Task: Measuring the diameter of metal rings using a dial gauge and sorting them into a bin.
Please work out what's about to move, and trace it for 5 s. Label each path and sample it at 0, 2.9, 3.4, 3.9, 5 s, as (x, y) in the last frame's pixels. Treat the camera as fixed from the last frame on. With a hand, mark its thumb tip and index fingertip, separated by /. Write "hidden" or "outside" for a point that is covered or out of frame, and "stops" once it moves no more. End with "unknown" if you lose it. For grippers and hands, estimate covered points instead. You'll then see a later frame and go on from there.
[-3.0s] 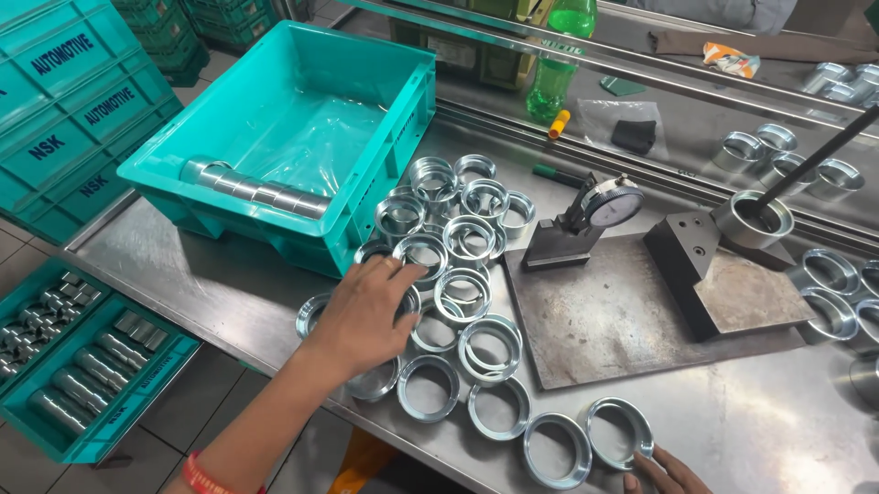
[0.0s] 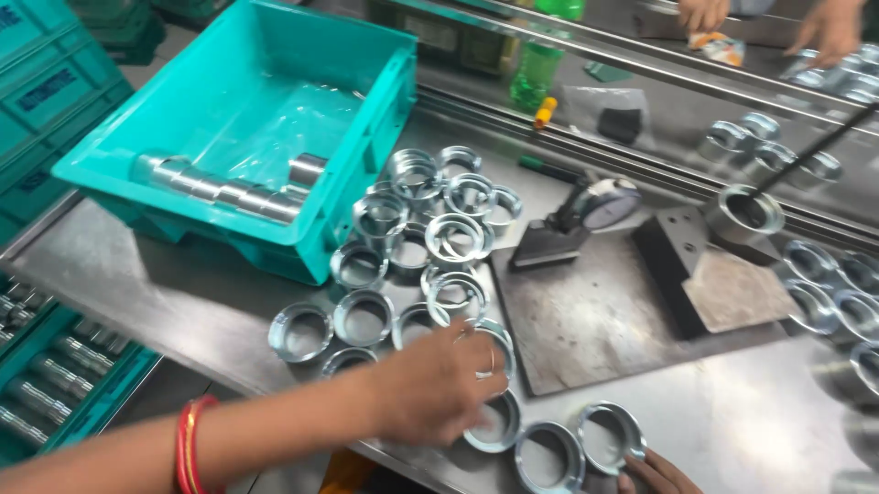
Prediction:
shiny steel ring: (610, 435) (622, 409) (428, 278) (438, 280) (207, 139)
shiny steel ring: (456, 299) (456, 299) (456, 299) (432, 281) (222, 146)
left hand: (476, 410)/(489, 384) (269, 126)/(242, 147) (221, 151)/(193, 132) (170, 152)/(150, 121) (99, 122)/(11, 90)
right hand: (624, 482)/(635, 468) (657, 427)/(667, 414) (437, 329)/(429, 307) (437, 310)/(441, 282) (178, 142)/(194, 136)

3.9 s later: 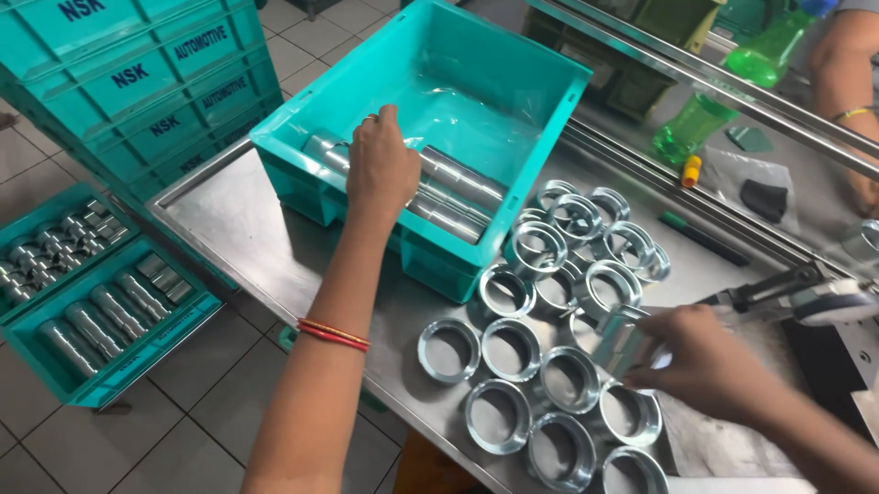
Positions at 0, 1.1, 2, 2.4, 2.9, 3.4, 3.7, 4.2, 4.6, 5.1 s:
shiny steel ring: (632, 343) (408, 140) hidden hidden hidden hidden hidden hidden hidden hidden
shiny steel ring: (614, 340) (420, 151) hidden hidden hidden hidden hidden hidden hidden hidden
shiny steel ring: (611, 288) (611, 288) (611, 288) (611, 288) (617, 315) (632, 231) (635, 246) (547, 83) (395, 111) (361, 112)
shiny steel ring: (628, 246) (628, 246) (628, 246) (628, 246) (628, 246) (621, 246) (622, 254) (532, 109) (383, 117) (351, 124)
left hand: (403, 149)/(393, 117) (374, 112)/(323, 69) (370, 107)/(331, 72) (396, 126)/(394, 130) (404, 126)/(398, 140) (399, 122)/(395, 135) (388, 94)/(370, 100) (432, 172)/(430, 171) (443, 180)/(434, 173) (443, 173)/(425, 168)
right hand: (628, 374)/(632, 346) (385, 137)/(397, 134) (380, 161)/(379, 152) (543, 204)/(542, 195) (621, 355)/(601, 301) (627, 272)/(631, 209) (638, 278)/(639, 199) (536, 143)/(503, 39) (402, 122)/(344, 85) (373, 122)/(331, 118)

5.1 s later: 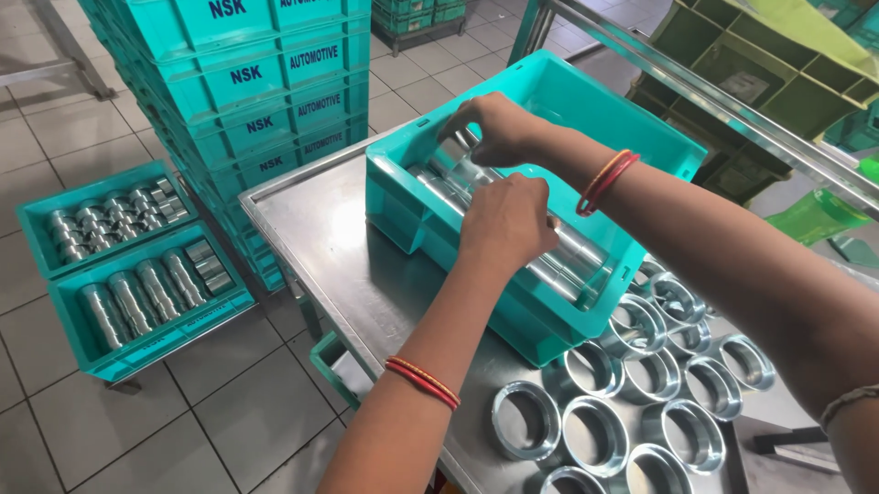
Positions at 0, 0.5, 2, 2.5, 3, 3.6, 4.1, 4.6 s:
shiny steel ring: (636, 324) (636, 324) (634, 309) (711, 279) (598, 212) (608, 207) stops
shiny steel ring: (676, 296) hidden (655, 301) (735, 286) (615, 212) (627, 222) stops
left hand: (551, 221)/(532, 213) (539, 222)/(525, 211) (550, 196)/(525, 200) (533, 221)/(532, 210) (525, 222)/(527, 213) (532, 215)/(533, 204) (535, 208)/(541, 191) (529, 204)/(535, 196)
right hand: (479, 156)/(438, 145) (452, 155)/(459, 125) (644, 338)/(640, 277) (724, 314)/(708, 207) (624, 208)/(562, 190) (686, 309)/(653, 275) outside outside

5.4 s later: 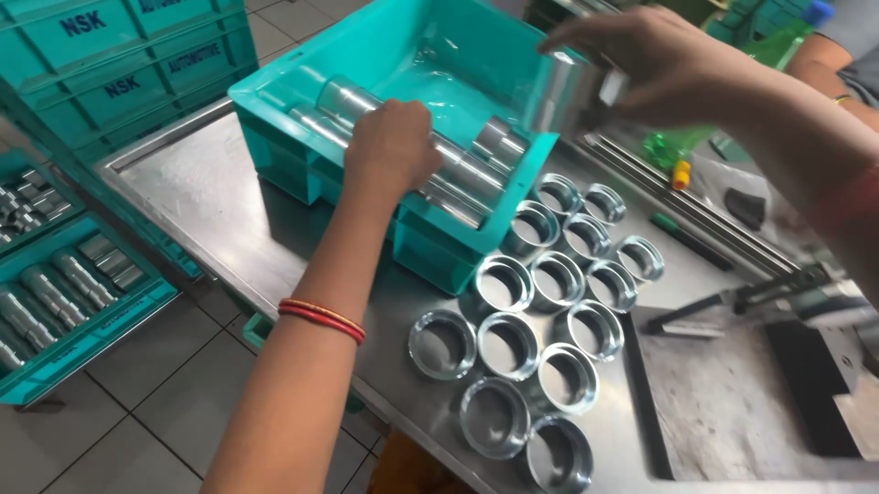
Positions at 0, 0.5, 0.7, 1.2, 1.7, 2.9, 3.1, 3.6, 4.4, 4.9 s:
shiny steel ring: (577, 96) (447, 121) (453, 123) (450, 105) (454, 100) hidden hidden hidden hidden hidden
shiny steel ring: (552, 91) (467, 130) (472, 130) (469, 114) hidden hidden hidden hidden hidden hidden
shiny steel ring: (595, 331) (595, 331) (595, 331) (595, 331) (595, 325) (627, 384) (680, 286) (451, 33) (422, 81) (422, 81)
shiny steel ring: (567, 377) (567, 377) (567, 377) (567, 377) (567, 377) (604, 372) (649, 276) (432, 36) (439, 90) (439, 90)
shiny steel ring: (610, 285) (610, 285) (610, 285) (610, 285) (610, 285) (610, 285) (610, 285) (610, 285) (610, 285) (621, 300)
left hand: (423, 152)/(416, 146) (426, 146)/(416, 144) (431, 143)/(418, 140) (437, 154)/(444, 131) (469, 141)/(514, 117) (490, 136)/(528, 132) (505, 136)/(531, 132) (502, 139)/(525, 126) (485, 140)/(525, 120) (489, 144)/(507, 99)
right hand: (581, 141)/(544, 55) (466, 120)/(436, 117) (455, 127)/(447, 119) (460, 112)/(467, 84) (606, 314)/(592, 301) (621, 409)/(594, 322) (668, 330)/(643, 215) (468, 67)/(415, 10) (525, 69)/(490, 61) (631, 324)/(615, 257)

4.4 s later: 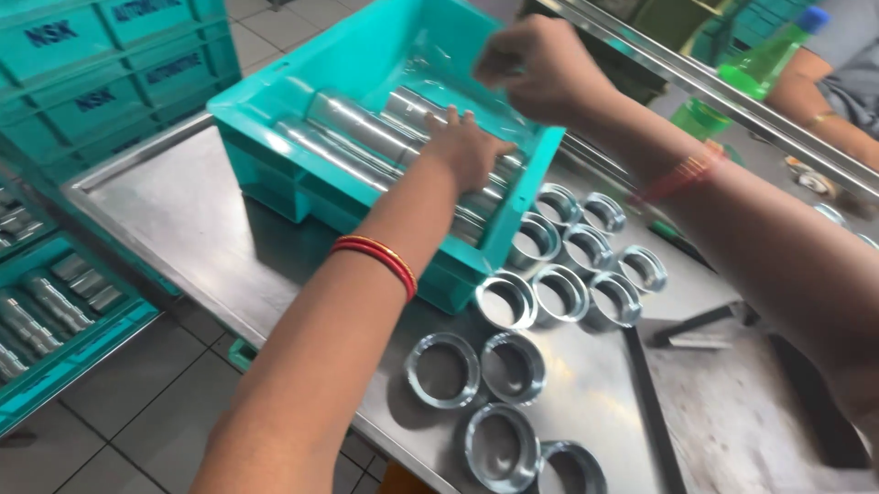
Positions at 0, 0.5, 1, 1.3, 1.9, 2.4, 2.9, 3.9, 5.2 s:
shiny steel ring: (614, 299) (611, 322) (585, 295) (599, 299) (620, 66) (384, 87) stops
shiny steel ring: (560, 292) (560, 292) (568, 305) (572, 309) (586, 109) (406, 104) (399, 90) stops
shiny steel ring: (569, 472) (569, 472) (569, 472) (569, 472) (569, 472) (569, 472) (569, 472) (532, 442) (532, 126)
shiny steel ring: (501, 446) (501, 446) (501, 446) (501, 446) (501, 446) (501, 446) (501, 446) (519, 456) (517, 122)
left hand: (476, 164)/(515, 143) (480, 167)/(498, 123) (479, 171)/(493, 128) (484, 170)/(494, 129) (491, 166)/(495, 132) (491, 163)/(491, 137) (496, 165)/(497, 138) (484, 168)/(495, 129) (487, 156)/(489, 142)
right hand: (516, 97)/(482, 89) (624, 348)/(607, 281) (576, 337)/(560, 260) (594, 341)/(562, 266) (605, 134)/(584, 40) (405, 79)/(362, 69) (469, 88)/(441, 70) (534, 493)/(526, 449) (546, 123)/(494, 116)

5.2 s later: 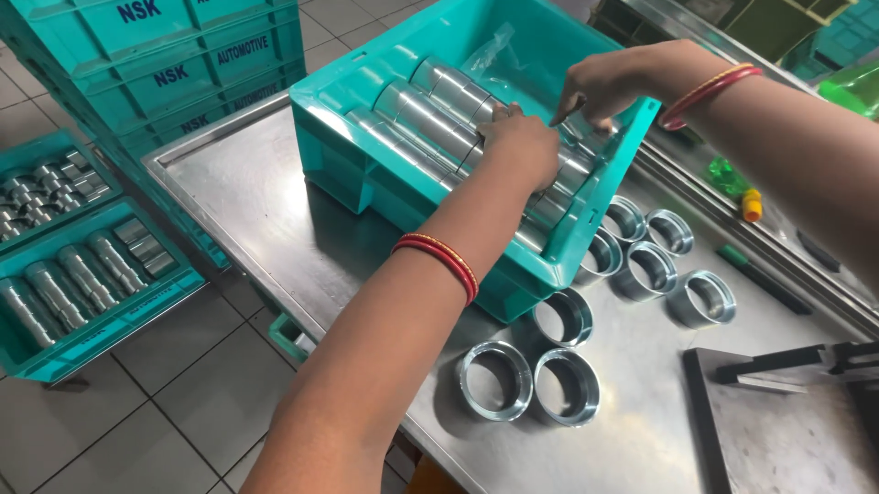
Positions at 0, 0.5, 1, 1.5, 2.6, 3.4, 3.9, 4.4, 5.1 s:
shiny steel ring: (705, 298) (705, 298) (715, 297) (677, 332) (772, 315) (543, 113) (547, 98) stops
shiny steel ring: (564, 387) (564, 387) (564, 387) (564, 387) (729, 298) (563, 123) (565, 110) stops
shiny steel ring: (647, 269) (647, 269) (647, 269) (647, 269) (647, 269) (647, 269) (647, 269) (648, 247) (685, 372)
shiny steel ring: (599, 254) (599, 254) (599, 254) (599, 254) (599, 254) (599, 254) (599, 254) (599, 254) (647, 397)
shiny steel ring: (622, 220) (622, 220) (622, 220) (622, 220) (622, 220) (622, 220) (622, 220) (622, 220) (662, 337)
shiny steel ring: (669, 232) (669, 232) (669, 232) (669, 232) (669, 232) (669, 232) (669, 232) (669, 232) (706, 326)
left hand: (539, 158)/(541, 143) (542, 160)/(548, 140) (539, 165)/(559, 127) (536, 163)/(562, 126) (543, 163)/(557, 129) (539, 160)/(549, 140) (541, 161)/(547, 138) (539, 153)/(563, 125) (658, 304)/(656, 300)
right hand: (606, 127)/(549, 116) (634, 127)/(589, 117) (690, 356)/(690, 296) (657, 362)/(664, 297) (766, 356)/(738, 236) (552, 113)/(511, 107) (659, 200)/(629, 169) (608, 264)/(624, 232) (646, 397)/(653, 345)

